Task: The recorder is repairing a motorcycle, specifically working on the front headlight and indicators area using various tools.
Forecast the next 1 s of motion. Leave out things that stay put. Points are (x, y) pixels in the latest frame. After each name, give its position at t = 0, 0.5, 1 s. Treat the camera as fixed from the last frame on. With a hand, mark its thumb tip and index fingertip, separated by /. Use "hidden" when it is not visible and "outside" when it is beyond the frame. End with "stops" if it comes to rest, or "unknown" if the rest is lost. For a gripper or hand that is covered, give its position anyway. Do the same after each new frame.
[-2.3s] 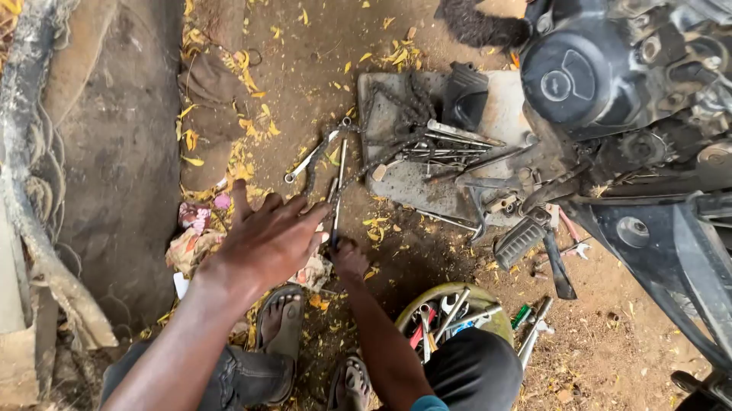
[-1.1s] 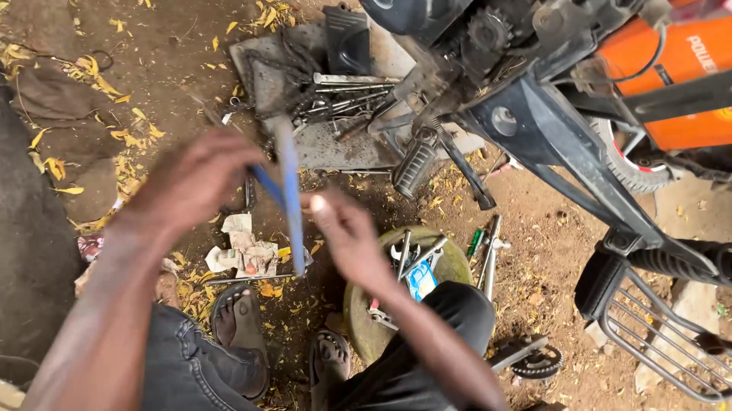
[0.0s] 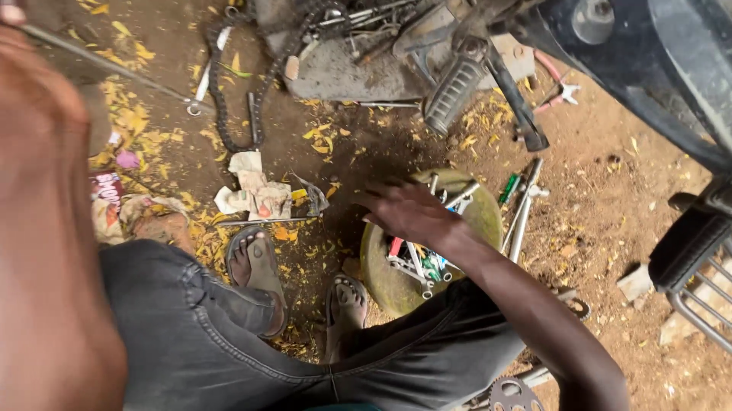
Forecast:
crumpled paper scrap: (257, 192) (247, 196) (338, 165)
right hand: (366, 216)/(350, 193) (251, 237)/(242, 221) (316, 203)/(316, 201)

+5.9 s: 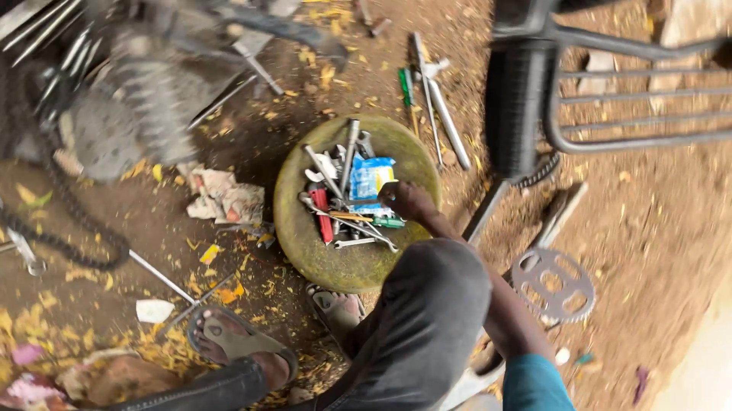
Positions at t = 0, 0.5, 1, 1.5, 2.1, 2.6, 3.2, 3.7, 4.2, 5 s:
blue T-handle socket wrench: hidden hidden (109, 279) (143, 285) (196, 274) (185, 280) (185, 277) (200, 278) (215, 265) (227, 256)
blue plastic packet: (372, 185) (372, 185) (379, 182) (425, 153) (439, 128) stops
right hand: (384, 196)/(383, 192) (420, 222)/(413, 215) (385, 220)/(383, 202) (439, 168)/(434, 157) (428, 188)/(419, 178) (380, 156)/(377, 138) (386, 182)/(381, 174) (402, 167)/(398, 159) (386, 199)/(387, 195) (406, 193)/(405, 205)

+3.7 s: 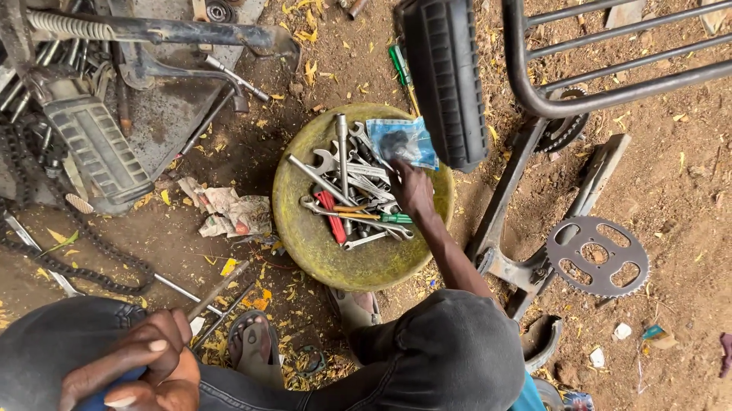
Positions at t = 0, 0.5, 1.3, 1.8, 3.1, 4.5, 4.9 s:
blue T-handle socket wrench: (181, 324) (187, 314) (194, 306) (192, 317) (180, 327) (171, 324) (164, 329)
left hand: (115, 396)/(143, 345) (127, 371)/(164, 326) (179, 337)/(189, 300) (186, 339)/(210, 304) (178, 349)/(194, 308) (167, 338)/(187, 306) (165, 337)/(188, 311)
right hand: (393, 171)/(388, 163) (382, 204)/(384, 199) (400, 196)/(402, 207) (372, 185)/(375, 174) (360, 211)/(360, 190) (348, 220)/(338, 209) (332, 234)/(331, 218)

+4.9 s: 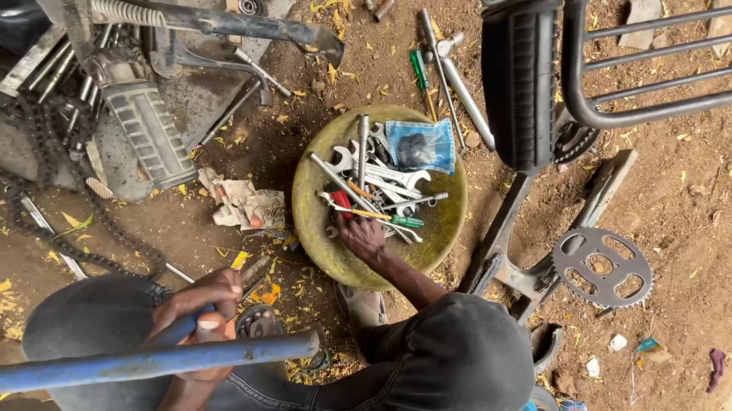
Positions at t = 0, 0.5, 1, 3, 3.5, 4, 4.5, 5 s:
metal ring spanner: hidden hidden (386, 205) (690, 238) outside hidden hidden hidden
right hand: (343, 230)/(343, 214) (338, 235)/(330, 225) (419, 186)/(410, 192) (710, 238)/(681, 235) outside unknown

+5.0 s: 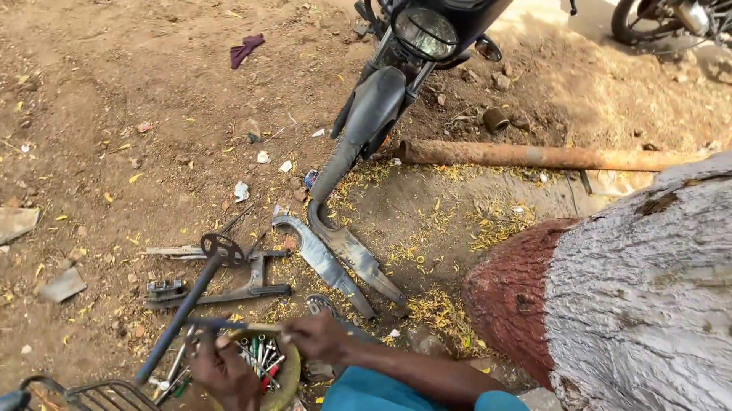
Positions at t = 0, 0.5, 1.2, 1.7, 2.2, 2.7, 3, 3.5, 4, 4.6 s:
blue T-handle socket wrench: (242, 326) (439, 141) (527, 153) (597, 56) (626, 34) (614, 22) (611, 17) (612, 19) outside outside
metal ring spanner: (181, 368) (199, 256) (351, 130) (421, 72) outside outside outside outside outside outside
left hand: (210, 338)/(219, 320) (228, 244)/(230, 237) (373, 126)/(366, 112) (411, 72)/(420, 65) outside outside outside outside outside outside
right hand: (288, 336)/(283, 328) (434, 152)/(428, 147) (549, 148)/(538, 141) (622, 49)/(616, 50) (656, 25)/(653, 29) (637, 16)/(632, 20) (636, 10)/(629, 16) (632, 16)/(624, 21) outside outside

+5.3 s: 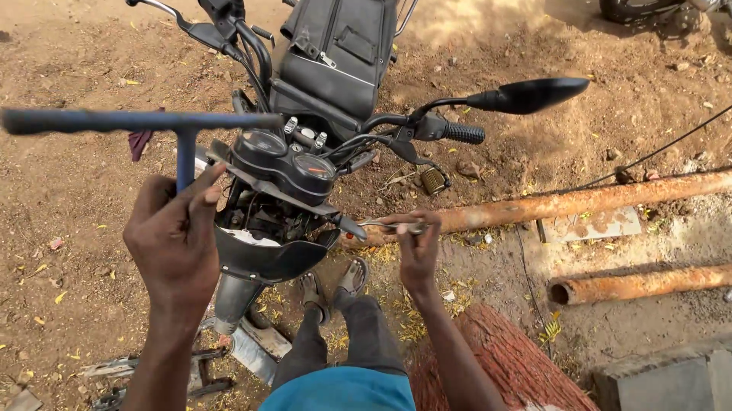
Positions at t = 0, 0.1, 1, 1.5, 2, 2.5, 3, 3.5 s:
blue T-handle socket wrench: (185, 177) (183, 196) (176, 222) (178, 222) (171, 225) (172, 216) (170, 251) (156, 403)
metal ring spanner: (387, 225) (364, 234) (330, 228) (328, 232) (363, 231) (349, 198) (286, 209) (175, 229)
left hand: (210, 190)/(209, 166) (214, 207)/(205, 184) (220, 222)/(188, 203) (216, 223)/(189, 205) (209, 227)/(184, 207) (208, 222)/(182, 206) (201, 244)/(172, 232) (176, 394)/(161, 391)
right hand: (406, 223)/(411, 214) (377, 231)/(381, 225) (334, 235)/(331, 229) (341, 231)/(328, 230) (374, 207)/(363, 202) (348, 215)/(350, 194) (349, 197)/(341, 176) (179, 240)/(169, 237)

